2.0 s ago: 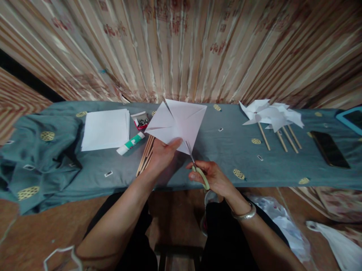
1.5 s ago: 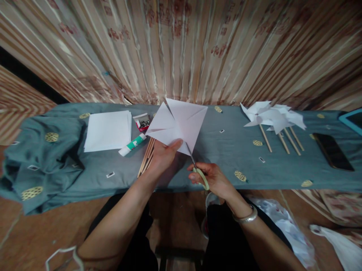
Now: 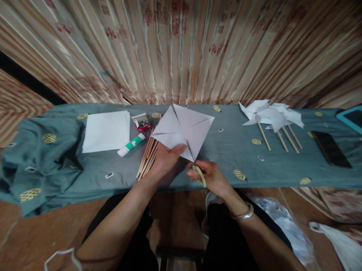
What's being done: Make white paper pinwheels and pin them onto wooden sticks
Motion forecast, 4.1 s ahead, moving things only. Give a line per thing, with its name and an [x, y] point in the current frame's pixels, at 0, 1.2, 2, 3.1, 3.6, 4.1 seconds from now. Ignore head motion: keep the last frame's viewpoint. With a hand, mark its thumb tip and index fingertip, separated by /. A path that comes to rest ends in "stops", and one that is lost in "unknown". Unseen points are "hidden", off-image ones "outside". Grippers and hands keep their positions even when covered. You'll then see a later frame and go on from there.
white paper square with diagonal cuts: [182, 131] [185, 132] [186, 132] [184, 132] [180, 140] [186, 148]
green-handled scissors: [196, 166] [196, 165] [196, 165] [196, 166] [232, 158] [228, 146]
left hand: [186, 144]/[180, 132] [187, 147]/[183, 140] [188, 148]/[183, 141] [187, 147]/[182, 137] [183, 150]/[177, 140] [177, 152]/[167, 129]
right hand: [185, 173]/[187, 170] [184, 171]/[187, 156] [185, 171]/[188, 157] [184, 176]/[185, 160] [224, 162]/[233, 151] [230, 150]/[234, 142]

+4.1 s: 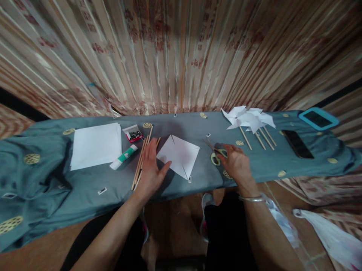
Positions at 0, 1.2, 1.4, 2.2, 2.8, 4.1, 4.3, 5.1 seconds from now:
green and white glue stick: [124, 157] [124, 157] [124, 157] [148, 149] [147, 144] [174, 159] stops
white glue stick cap: [134, 148] [134, 148] [134, 148] [162, 159] [175, 163] [196, 143] stops
left hand: [171, 161]/[160, 139] [183, 173]/[184, 163] [157, 157]/[158, 145] [152, 152]/[153, 149] [153, 146]/[151, 145] [173, 164]/[168, 156] [171, 158]/[167, 154] [173, 157]/[170, 153]
right hand: [218, 154]/[221, 146] [203, 147]/[199, 141] [198, 146]/[197, 141] [172, 156]/[169, 154] [177, 165]/[175, 160] [180, 167]/[181, 159] [177, 169]/[179, 161] [182, 167]/[181, 162]

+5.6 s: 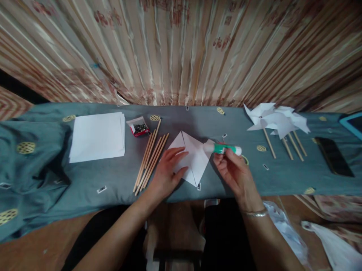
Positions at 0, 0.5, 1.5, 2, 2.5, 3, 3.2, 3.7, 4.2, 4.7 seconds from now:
green and white glue stick: [222, 149] [200, 149] [196, 148] [193, 150] [192, 153] [195, 154] [196, 154] [200, 150] [197, 150] [193, 151]
left hand: [190, 168]/[190, 154] [193, 178]/[195, 164] stops
right hand: [224, 151]/[223, 149] [197, 151]/[198, 148] [189, 153]/[193, 150] [187, 155]/[189, 150] [187, 157]/[188, 152] [190, 158]/[191, 154] [190, 157]/[191, 154] [194, 155]/[195, 151] [191, 154]/[192, 150] [187, 155]/[189, 150]

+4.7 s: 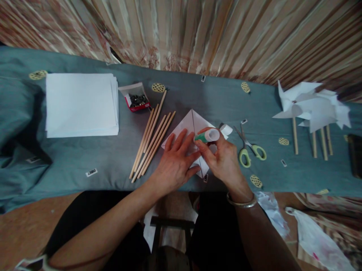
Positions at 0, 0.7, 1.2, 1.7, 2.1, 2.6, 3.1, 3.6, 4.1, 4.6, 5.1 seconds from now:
green and white glue stick: [205, 137] [231, 137] [190, 147] [186, 158] [189, 158] [186, 158] [189, 163] [178, 168] [111, 146] [105, 148] [105, 148]
white glue stick cap: [227, 130] [227, 130] [229, 130] [220, 128] [215, 144] [209, 156] [209, 163] [190, 165] [124, 141] stops
left hand: [198, 168]/[202, 152] [205, 168]/[205, 143] [198, 154]/[196, 141] [197, 164]/[195, 150] [199, 165]/[198, 151] [193, 164]/[194, 146] [191, 169]/[197, 153] [187, 176]/[189, 156] [121, 148]/[118, 134] [192, 173]/[197, 162] [192, 165]/[195, 163]
right hand: [198, 142]/[200, 135] [238, 138]/[230, 134] [228, 140]/[226, 133] [222, 132]/[222, 124] [223, 150]/[218, 138] [204, 170]/[209, 151] [206, 173]/[207, 159] [186, 175]/[186, 161] [214, 164]/[205, 153] [214, 163]/[203, 153] [215, 159]/[204, 153]

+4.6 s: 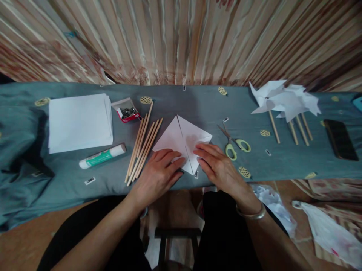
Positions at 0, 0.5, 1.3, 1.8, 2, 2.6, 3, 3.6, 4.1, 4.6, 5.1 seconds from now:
left hand: [182, 171]/[185, 161] [181, 163]/[184, 162] [178, 154]/[180, 157] stops
right hand: [201, 159]/[191, 152] [201, 155]/[192, 152] [194, 158]/[184, 151] [193, 158]/[183, 151] [193, 158]/[184, 152] [191, 158]/[184, 152] [190, 155]/[183, 148] [189, 154]/[182, 148] [189, 152]/[182, 145] [192, 147]/[183, 146] [197, 132]/[194, 121]

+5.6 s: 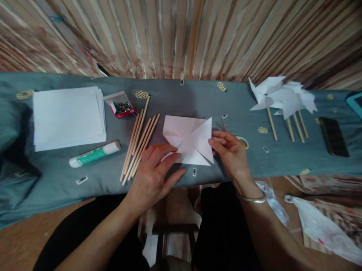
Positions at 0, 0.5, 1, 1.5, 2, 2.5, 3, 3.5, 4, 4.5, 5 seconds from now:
white paper square with diagonal cuts: [188, 141] [188, 146] [188, 145] [186, 143] [186, 143] [186, 143] [186, 142] [186, 142] [187, 144] [186, 146] [183, 150]
left hand: [182, 168]/[182, 157] [187, 172]/[188, 164] [187, 171]/[188, 169] [186, 166]/[184, 166] [186, 167]/[188, 162] [186, 165]/[188, 161] [186, 165]/[188, 161] [185, 165]/[188, 162] [184, 167]/[188, 161] [167, 157]/[176, 155] [186, 177]/[188, 168]
right hand: [208, 139]/[211, 134] [209, 162]/[196, 156] [208, 162]/[196, 158] [194, 157]/[193, 157] [192, 154]/[190, 155] [193, 154]/[190, 154] [194, 155]/[184, 150] [190, 155]/[182, 149] [205, 151]/[193, 141] [211, 145]/[203, 135] [208, 163]/[194, 154]

